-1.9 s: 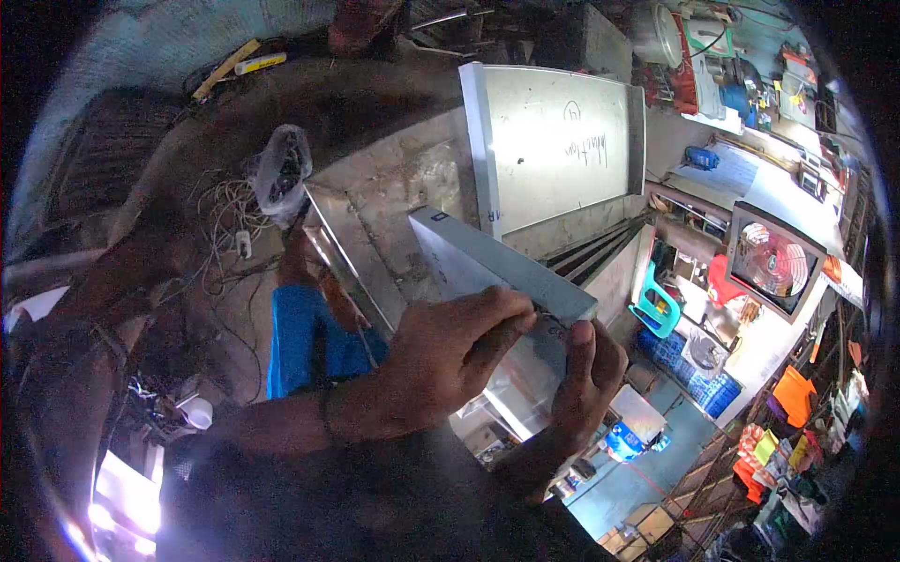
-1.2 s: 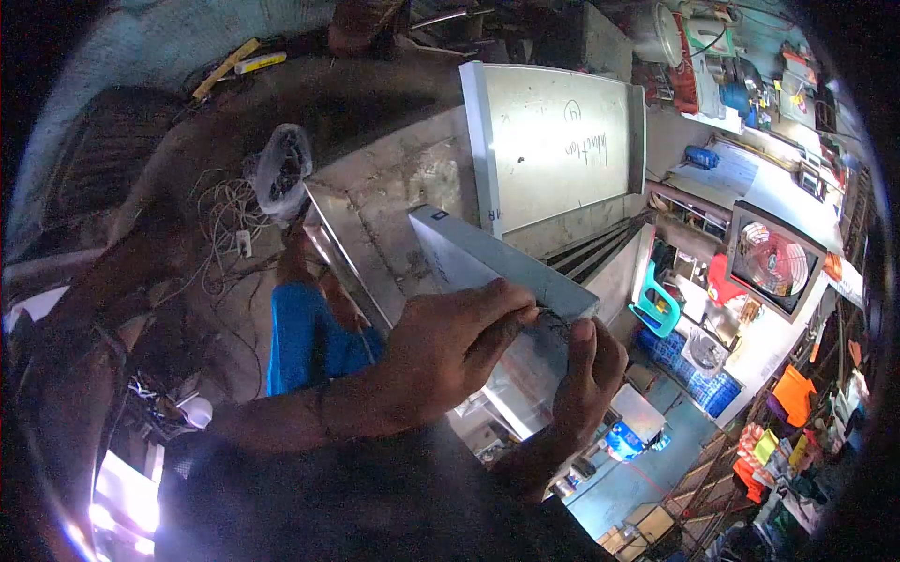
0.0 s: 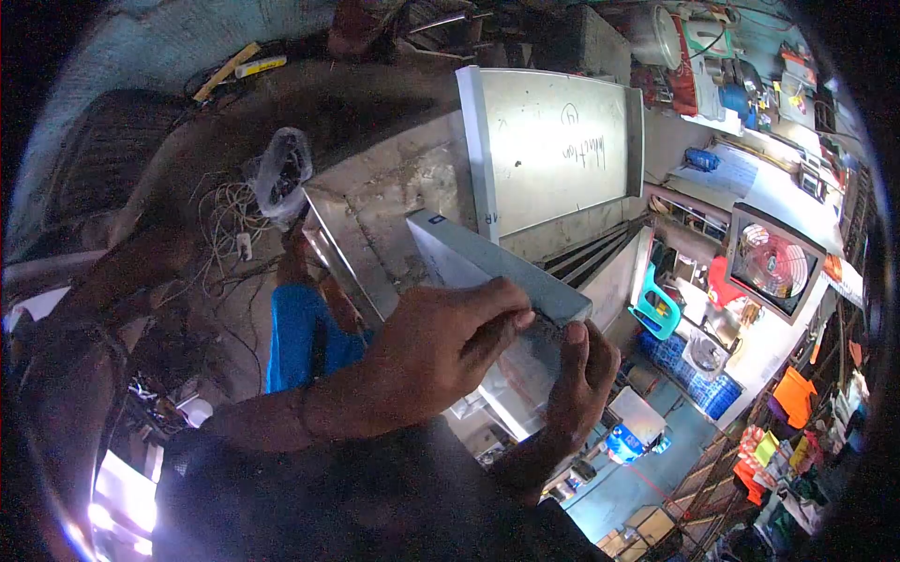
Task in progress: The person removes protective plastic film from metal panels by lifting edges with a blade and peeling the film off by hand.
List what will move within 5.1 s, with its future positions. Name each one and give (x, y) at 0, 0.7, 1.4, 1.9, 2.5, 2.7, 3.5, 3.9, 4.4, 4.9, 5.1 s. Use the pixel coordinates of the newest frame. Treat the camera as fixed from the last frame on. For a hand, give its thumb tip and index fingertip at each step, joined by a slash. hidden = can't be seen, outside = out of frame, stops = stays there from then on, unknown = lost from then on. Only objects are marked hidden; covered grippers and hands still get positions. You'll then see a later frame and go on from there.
film-covered metal panel: (503, 306) (503, 309) (510, 316) (509, 322) (510, 324) (511, 325) (511, 331) (519, 346) (514, 338) (518, 369) (517, 373)
small thin cutter blade: (539, 316) (537, 314) (545, 308) (547, 311) (547, 316) (542, 312) (544, 316) (550, 311) (553, 300) (555, 289) (573, 295)
left hand: (520, 324)/(512, 312) (521, 322)/(515, 310) (528, 312)/(517, 307) (527, 317)/(520, 310) (531, 327)/(520, 317) (526, 318)/(518, 308) (525, 318)/(516, 306) (538, 315)/(526, 302) (529, 280)/(543, 259) (510, 325)/(534, 297) (519, 322)/(551, 300)
right hand: (559, 318)/(550, 323) (562, 319)/(550, 322) (565, 316)/(552, 324) (556, 320)/(550, 321) (565, 314)/(552, 317) (562, 317)/(549, 321) (566, 318)/(551, 328) (562, 317)/(550, 333) (577, 315)/(566, 323) (562, 320)/(558, 340) (566, 320)/(558, 343)

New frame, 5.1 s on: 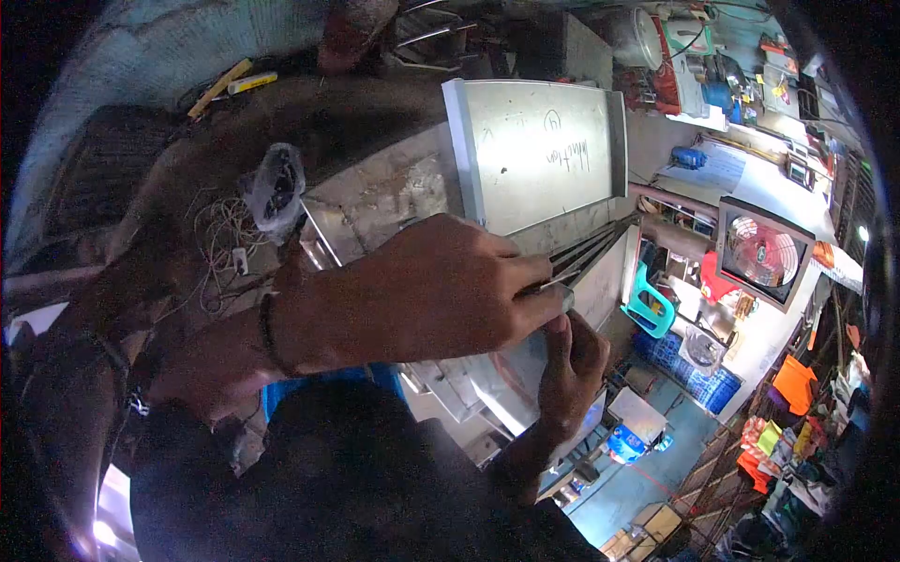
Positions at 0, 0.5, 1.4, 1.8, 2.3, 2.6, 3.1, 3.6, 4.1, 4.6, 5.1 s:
film-covered metal panel: (509, 362) (504, 351) (500, 348) (501, 359) (497, 346) (497, 356) (498, 346) (495, 352) (491, 348) (493, 348) (486, 355)
small thin cutter blade: (554, 282) (544, 308) (538, 303) (560, 295) (541, 299) (565, 291) (546, 294) (557, 269) (568, 271) (547, 294) (562, 296)
left hand: (506, 310)/(535, 288) (512, 311)/(532, 290) (527, 300)/(536, 282) (508, 314)/(541, 299) (536, 292)/(536, 277) (517, 311)/(544, 296) (541, 290)/(543, 271) (534, 314)/(553, 288) (524, 302)/(547, 288) (540, 293)/(532, 279) (523, 305)/(530, 294)
right hand: (552, 309)/(546, 333) (541, 312)/(542, 319) (552, 309)/(544, 316) (549, 313)/(540, 314) (545, 312)/(540, 320) (546, 315)/(539, 322) (554, 306)/(546, 338) (547, 313)/(537, 325) (551, 313)/(542, 343) (547, 311)/(540, 346) (533, 321)/(530, 346)

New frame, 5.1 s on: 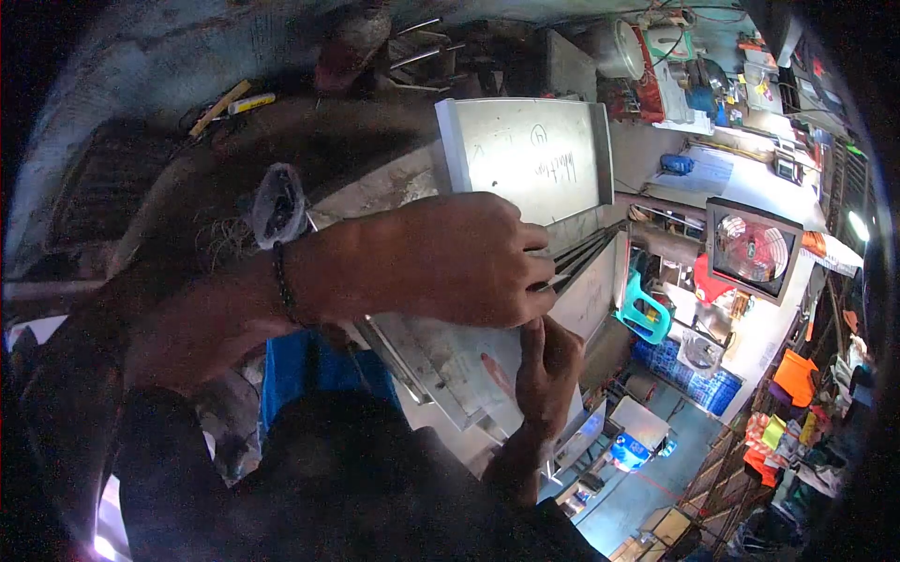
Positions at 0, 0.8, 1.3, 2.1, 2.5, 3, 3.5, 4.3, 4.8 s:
film-covered metal panel: (484, 346) (486, 342) (488, 334) (492, 334) (497, 345) (498, 342) (485, 327) (487, 333) (486, 337)
small thin cutter blade: (548, 282) (551, 266) (560, 275) (538, 290) (526, 297) (524, 297) hidden hidden hidden
left hand: (514, 293)/(520, 282) (516, 300)/(530, 280) (518, 298)/(525, 285) (496, 298)/(515, 273) (511, 303)/(506, 278) (529, 286)/(513, 276) (498, 247)/(486, 238) (520, 283)/(503, 272) (520, 295)/(497, 282)

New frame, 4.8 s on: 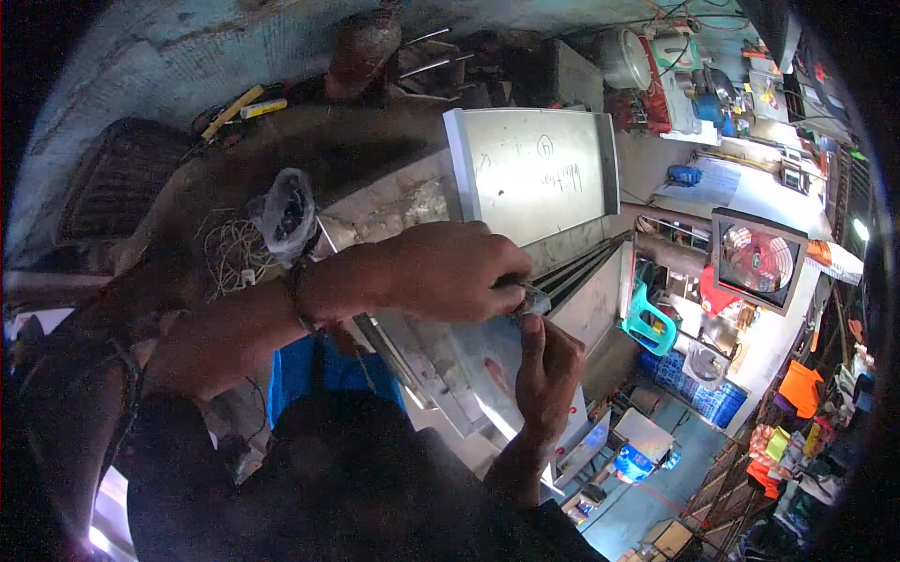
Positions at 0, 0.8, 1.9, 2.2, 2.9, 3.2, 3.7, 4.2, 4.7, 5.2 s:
small thin cutter blade: hidden hidden hidden (488, 246) (481, 245) (489, 241) (496, 251) (503, 261) stops
left hand: (518, 299)/(497, 287) (465, 247)/(458, 239) (478, 277)/(475, 261) (466, 261)/(467, 248) (464, 255)/(459, 241) (464, 271)/(474, 255) (474, 263)/(468, 257) (475, 266)/(481, 254) (471, 261)/(478, 249) (477, 257)/(475, 248)

